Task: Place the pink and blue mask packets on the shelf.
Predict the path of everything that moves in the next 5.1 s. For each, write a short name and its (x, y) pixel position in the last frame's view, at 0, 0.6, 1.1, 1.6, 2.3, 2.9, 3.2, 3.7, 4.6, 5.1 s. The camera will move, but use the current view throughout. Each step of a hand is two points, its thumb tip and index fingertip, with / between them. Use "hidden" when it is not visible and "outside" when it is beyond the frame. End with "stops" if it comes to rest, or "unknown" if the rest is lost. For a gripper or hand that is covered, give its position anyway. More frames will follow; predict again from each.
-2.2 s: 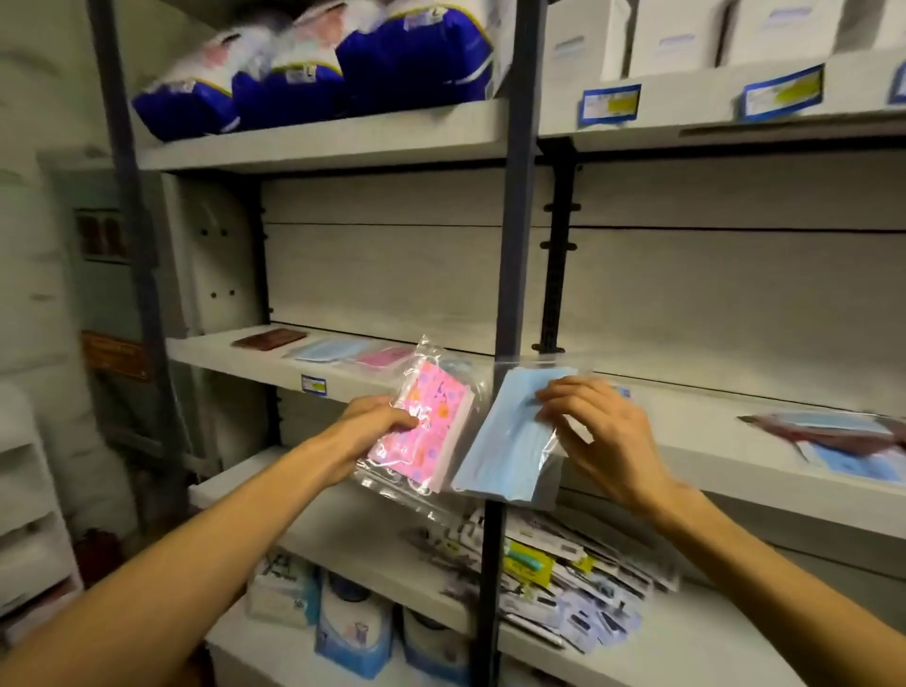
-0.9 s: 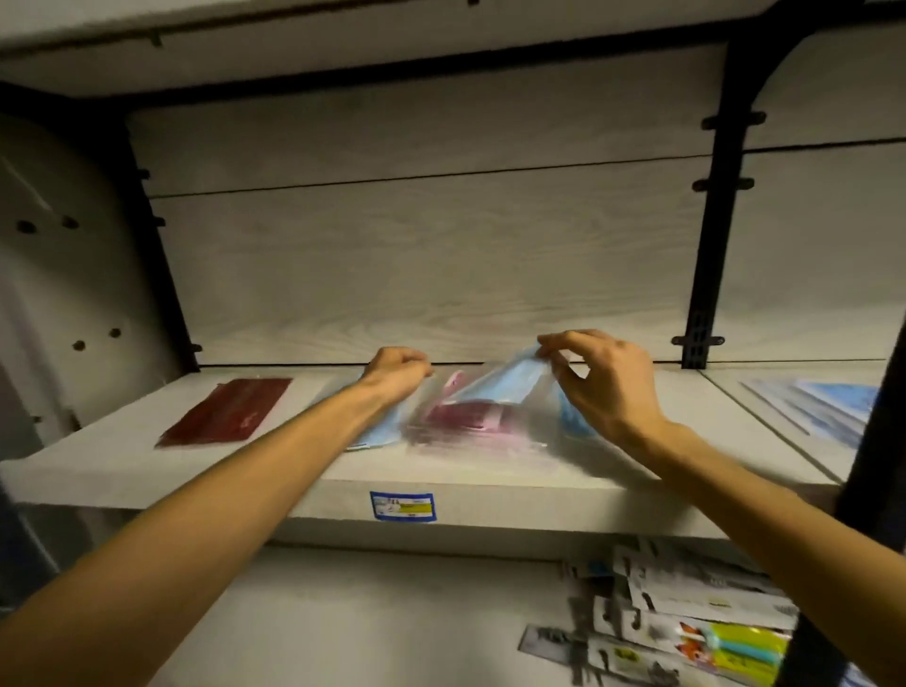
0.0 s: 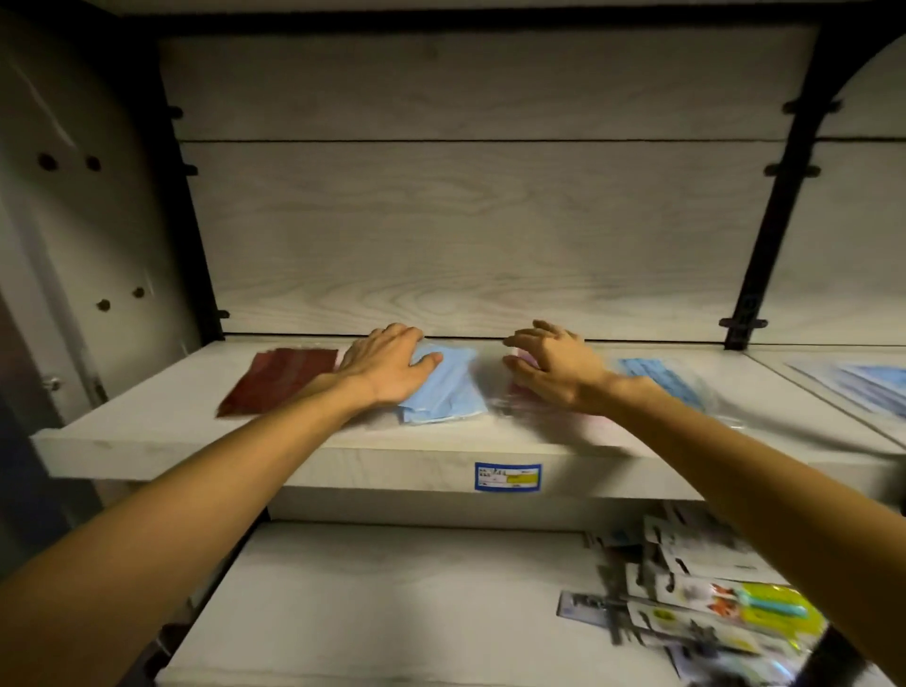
blue mask packet with purple cartoon print: outside outside outside outside outside outside outside outside (643, 464) (466, 387)
pink patterned mask packet: hidden outside outside outside outside outside outside outside (704, 424) (556, 361)
left hand: (436, 350)/(418, 333) outside outside outside outside outside outside outside (624, 464)/(606, 449) (445, 380)/(432, 369)
right hand: (508, 357)/(507, 339) outside outside outside outside outside outside outside (756, 415)/(752, 412) (594, 359)/(595, 339)

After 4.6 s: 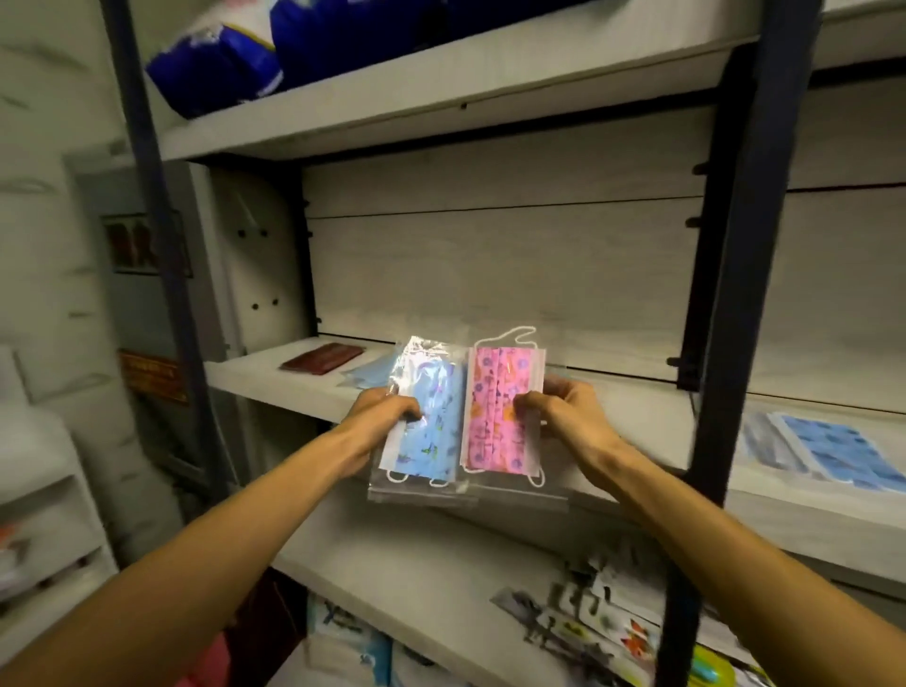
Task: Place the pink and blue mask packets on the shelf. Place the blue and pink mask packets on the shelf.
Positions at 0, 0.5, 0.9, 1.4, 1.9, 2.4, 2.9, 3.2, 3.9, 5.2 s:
blue mask packet with purple cartoon print: (429, 418) (380, 367) (394, 352) (464, 373) (603, 459) outside (843, 459) (836, 456) stops
pink patterned mask packet: (503, 409) (470, 366) (471, 381) stops
left hand: (418, 415)/(421, 408) (370, 360)/(371, 355) (387, 335)/(389, 336) (453, 352)/(458, 355) (588, 426)/(603, 428) (898, 501)/outside (810, 433)/(803, 395) outside outside outside
right hand: (521, 403)/(507, 397) (483, 365)/(490, 351) (490, 359)/(515, 361) (544, 359)/(533, 380) (753, 487)/(743, 533) outside outside outside outside outside

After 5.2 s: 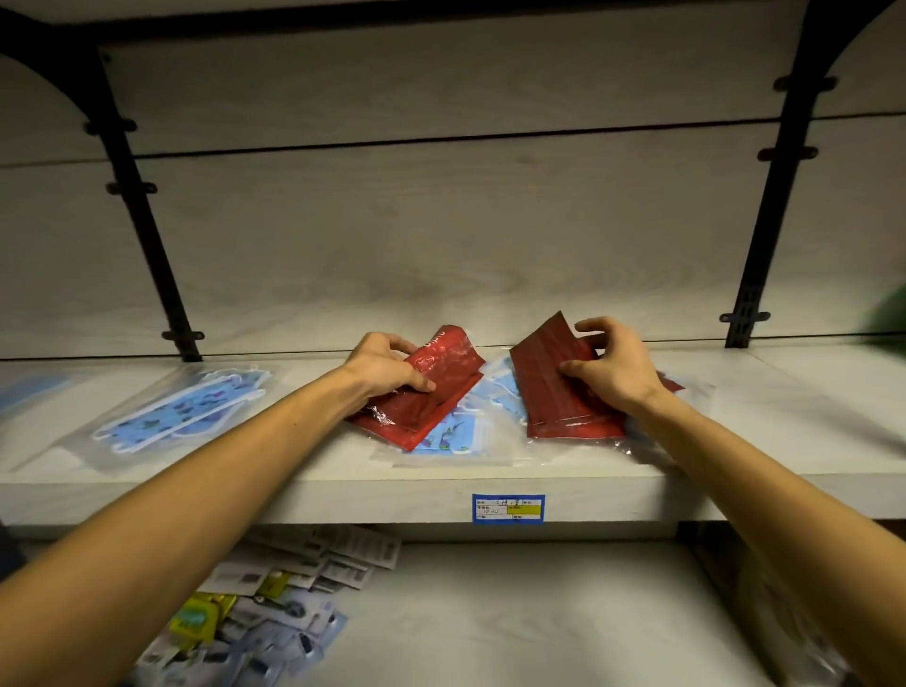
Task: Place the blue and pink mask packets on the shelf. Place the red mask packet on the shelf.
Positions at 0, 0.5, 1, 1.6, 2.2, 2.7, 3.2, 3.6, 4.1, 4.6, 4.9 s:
bunch of red mask packets: (422, 388) (409, 413) (351, 360) outside outside outside outside outside stops
bunch of red mask packets: (562, 380) (545, 382) (520, 328) (22, 451) outside outside outside outside outside stops
left hand: (433, 394)/(417, 360) (421, 419)/(375, 400) (362, 359)/(359, 355) outside outside outside outside outside outside outside outside
right hand: (560, 368)/(577, 327) (543, 368)/(568, 331) (530, 320)/(530, 289) (54, 425)/(50, 412) outside outside outside outside outside outside outside

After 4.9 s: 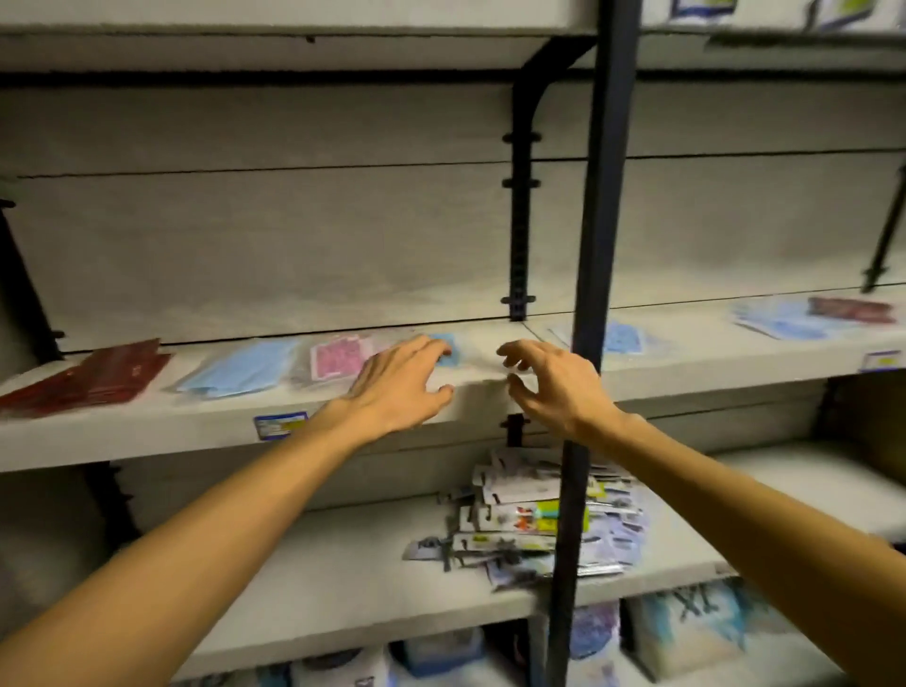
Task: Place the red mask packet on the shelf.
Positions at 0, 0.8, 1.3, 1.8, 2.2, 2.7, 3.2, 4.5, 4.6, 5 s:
red mask packet: (835, 307) (835, 307) (835, 307) (849, 306) (800, 305) (773, 288) (781, 258) (205, 377) (166, 380) (79, 392)
red mask packet: (866, 312) (866, 312) (866, 312) (852, 311) (834, 308) (846, 301) (900, 235) (323, 341) (291, 333) (194, 356)
left hand: (452, 385)/(449, 350) (755, 343)/(736, 327) (800, 320)/(782, 314) (847, 299)/(801, 300) (799, 312)/(774, 306) (755, 298)/(750, 289) (764, 278)/(760, 261) (182, 387)/(181, 378) (140, 386)/(140, 378) (55, 388)/(21, 376)
right hand: (509, 377)/(498, 351) (818, 343)/(814, 319) (903, 303)/outside (853, 291)/(865, 308) (832, 306)/(855, 306) (848, 291)/(852, 305) (893, 233)/(882, 229) (335, 334)/(334, 318) (302, 327)/(303, 310) (210, 351)/(210, 348)

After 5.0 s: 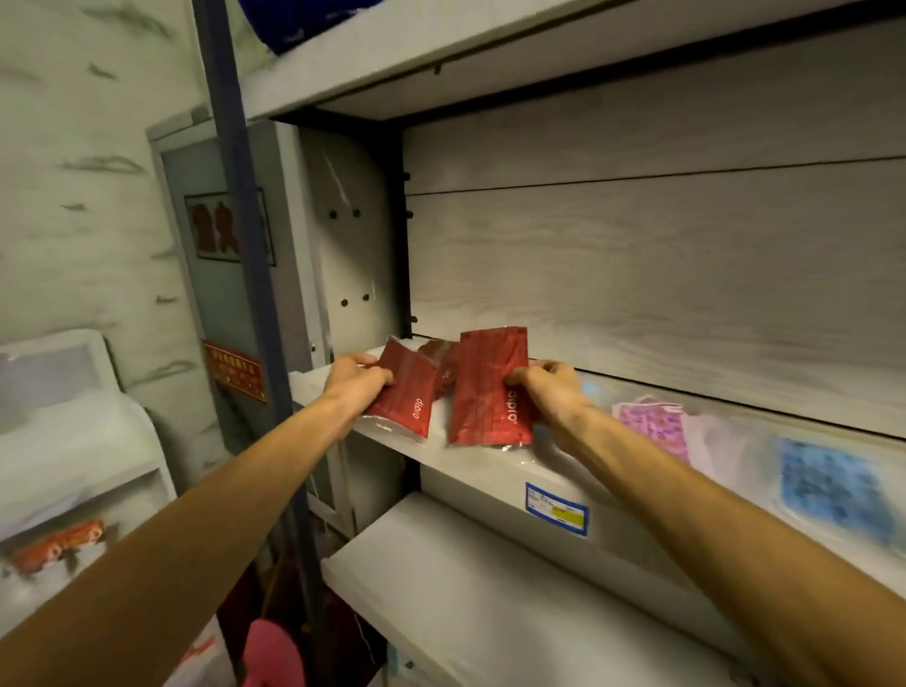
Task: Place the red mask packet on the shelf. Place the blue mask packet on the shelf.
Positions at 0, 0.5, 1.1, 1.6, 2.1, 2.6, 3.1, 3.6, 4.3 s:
red mask packet: (403, 388) (404, 359) hidden hidden hidden hidden hidden hidden hidden
red mask packet: (493, 387) (442, 359) (442, 372) stops
left hand: (391, 379)/(376, 362) (411, 354)/(414, 343) (468, 359)/(464, 339) outside/(882, 571) unknown
right hand: (509, 384)/(509, 381) (451, 361)/(455, 357) (496, 375)/(536, 343) outside unknown

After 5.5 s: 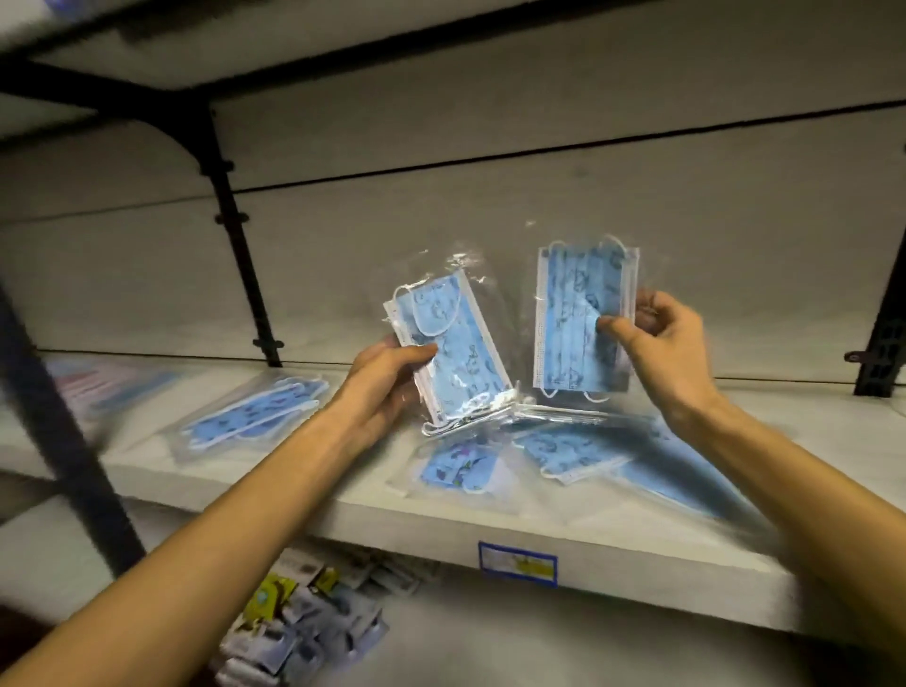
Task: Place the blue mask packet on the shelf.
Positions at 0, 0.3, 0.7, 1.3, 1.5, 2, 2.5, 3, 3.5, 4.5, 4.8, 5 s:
blue patterned mask packet: (453, 347) (318, 368) (99, 473) outside outside (31, 384) (107, 392) (52, 398) hidden hidden hidden hidden
blue patterned mask packet: (585, 320) (440, 340) (216, 424) outside outside (68, 376) (138, 394) (121, 397) (121, 397) hidden hidden hidden
left hand: (435, 359)/(437, 339) (296, 380)/(302, 354) (75, 475)/(98, 449) outside outside (15, 384)/(36, 373) (90, 392)/(103, 351) (33, 410)/(56, 392) outside/(24, 505) (480, 428)/(484, 423) (538, 405)/(538, 387) (553, 397)/(544, 374)
right hand: (602, 323)/(608, 308) (459, 337)/(457, 322) (218, 420)/(220, 403) outside outside (61, 372)/(68, 370) (122, 378)/(152, 370) (34, 421)/(92, 399) (29, 564)/(82, 494) (588, 474)/(630, 443) (600, 437)/(666, 413) (611, 435)/(672, 410)

